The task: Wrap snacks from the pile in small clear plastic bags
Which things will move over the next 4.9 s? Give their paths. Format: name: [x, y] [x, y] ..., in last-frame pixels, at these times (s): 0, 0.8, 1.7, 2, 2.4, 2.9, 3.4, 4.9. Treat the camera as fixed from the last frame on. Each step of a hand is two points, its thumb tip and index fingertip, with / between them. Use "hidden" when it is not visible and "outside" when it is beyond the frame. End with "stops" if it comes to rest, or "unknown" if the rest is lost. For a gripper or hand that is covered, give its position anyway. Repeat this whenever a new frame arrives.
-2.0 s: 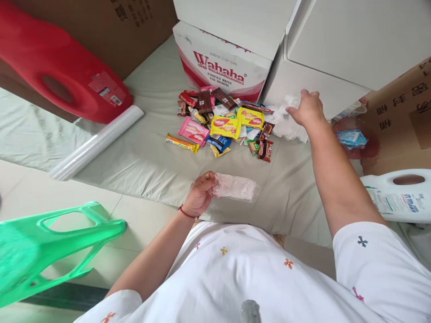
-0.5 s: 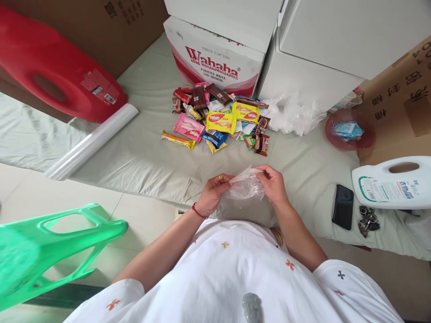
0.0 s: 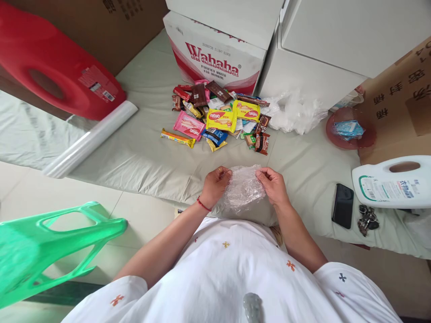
clear plastic wrap sheet: [244, 188] [239, 171] [251, 170] [242, 173] [234, 180] [233, 177] [229, 170] [237, 163]
left hand: [234, 171]/[231, 178] [237, 187]/[221, 164] [238, 176]/[237, 180] [214, 159]/[214, 164] [201, 155]/[197, 158] [197, 149]/[191, 145] [275, 201]/[264, 188] [252, 184]/[246, 190]
right hand: [255, 172]/[255, 174] [247, 185]/[250, 183] [256, 182]/[257, 181] [265, 180]/[263, 181] [275, 180]/[276, 183] [270, 176]/[268, 180] [270, 178]/[263, 180] [268, 182]/[266, 183]

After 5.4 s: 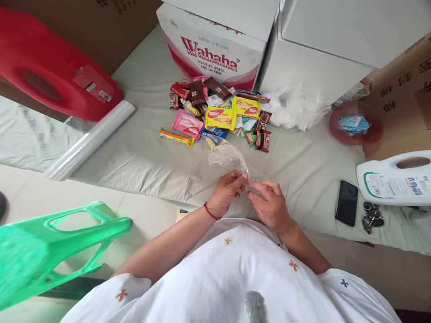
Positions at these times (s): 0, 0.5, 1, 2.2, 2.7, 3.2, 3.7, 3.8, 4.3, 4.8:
clear plastic wrap sheet: [231, 160] [241, 172] [242, 174] [234, 171] [236, 169] [233, 169] [233, 168] [233, 168] [236, 171] [233, 173]
left hand: [251, 174]/[245, 180] [243, 176]/[239, 179] [245, 187]/[243, 187] [217, 163]/[218, 172] [217, 162]/[220, 170] [213, 160]/[216, 168] [201, 159]/[203, 168] [199, 160]/[202, 168] [204, 160]/[201, 170] [200, 157]/[200, 166]
right hand: [254, 196]/[244, 195] [250, 212]/[245, 212] [248, 174]/[248, 178] [251, 168]/[252, 171] [253, 170]/[254, 172] [254, 172]/[255, 175] [262, 174]/[265, 177] [262, 175]/[265, 177] [273, 169]/[274, 171] [264, 174]/[266, 174]

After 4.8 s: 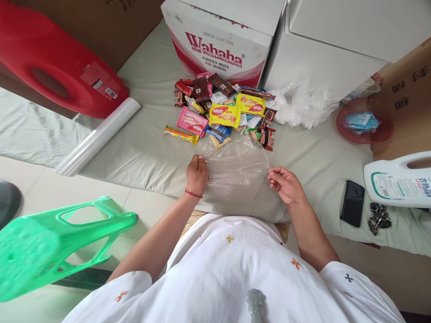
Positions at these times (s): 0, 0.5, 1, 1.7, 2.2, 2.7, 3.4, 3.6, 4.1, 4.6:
clear plastic wrap sheet: [237, 170] [241, 175] [241, 177] [250, 172] [251, 176] [255, 174] [255, 174] [252, 174] [248, 174] [247, 174]
left hand: [204, 154]/[204, 164] [204, 159]/[204, 165] [204, 159]/[205, 167] [215, 160]/[215, 165] [217, 156]/[215, 165] [215, 166]/[203, 166] [228, 176]/[222, 190] [221, 187]/[212, 196] [220, 166]/[219, 155] [211, 149]/[211, 150]
right hand: [269, 173]/[270, 172] [285, 184]/[283, 183] [268, 151]/[270, 154] [230, 194]/[224, 193] [219, 212]/[215, 208] [236, 180]/[228, 172] [233, 188]/[221, 169] [230, 189]/[222, 174] [230, 195]/[216, 187] [230, 195]/[217, 185]

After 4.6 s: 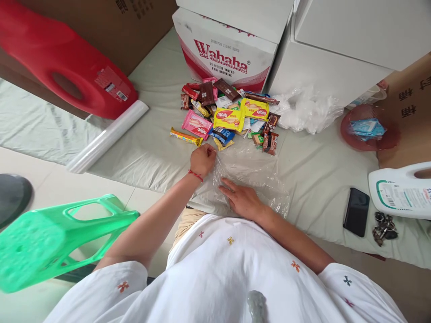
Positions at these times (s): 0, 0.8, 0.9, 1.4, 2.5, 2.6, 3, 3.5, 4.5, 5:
white snack packet: hidden hidden hidden hidden hidden hidden hidden hidden [254, 171] [240, 177]
left hand: [214, 151]/[214, 153] [229, 154]/[224, 153] [226, 153]/[222, 153] [237, 165]/[244, 164] [233, 166]/[231, 153] [233, 166]/[231, 153] [231, 165]/[229, 151] [230, 165]/[228, 150] [218, 160]/[224, 148] [225, 163]/[226, 151]
right hand: [231, 198]/[218, 188] [228, 201]/[213, 192] [229, 201]/[215, 192] [226, 202]/[219, 200] [280, 166]/[281, 162] [270, 164]/[271, 162] [258, 155]/[261, 157] [256, 126]/[260, 135] [257, 164]/[268, 167] [252, 143]/[258, 149]

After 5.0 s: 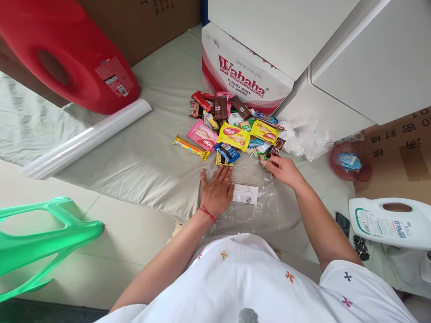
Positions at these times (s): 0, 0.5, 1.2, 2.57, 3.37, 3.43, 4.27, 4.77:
clear plastic wrap sheet: [251, 202] [251, 202] [251, 202] [237, 186] [240, 187] [240, 185] [243, 186] [237, 193]
white snack packet: [263, 147] [266, 149] [243, 194] [241, 195] [241, 195] [241, 195] [245, 192] [237, 193]
right hand: [261, 165]/[264, 170] [269, 146]/[273, 150] [251, 194]/[254, 192] [250, 178]/[247, 180] [266, 189]/[266, 176] [266, 186]/[265, 178] [242, 172]/[243, 168] [254, 202]/[250, 211]

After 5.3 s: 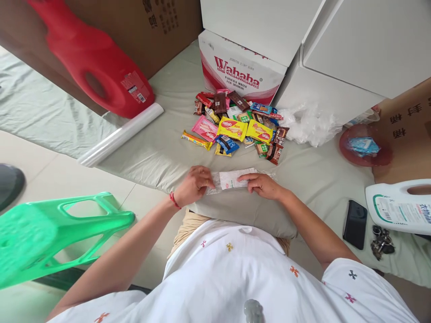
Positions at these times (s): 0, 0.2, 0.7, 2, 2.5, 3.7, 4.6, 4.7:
clear plastic wrap sheet: [234, 180] [233, 181] [239, 179] [248, 179] [234, 176] [239, 181] [236, 189] [237, 189]
white snack packet: [236, 179] [237, 179] [236, 179] [243, 179] [234, 176] [239, 181] [236, 189] [237, 189]
left hand: [209, 184]/[217, 188] [196, 192]/[200, 200] [213, 184]/[213, 182] [232, 182]/[238, 176] [236, 183]/[239, 182] [233, 185]/[242, 174] [237, 178]/[234, 179] [238, 179]/[235, 180]
right hand: [255, 188]/[251, 196] [256, 192]/[254, 198] [241, 187]/[229, 184] [263, 170]/[265, 174] [244, 167]/[245, 170] [242, 187]/[237, 171] [241, 191]/[234, 181] [242, 192]/[235, 181]

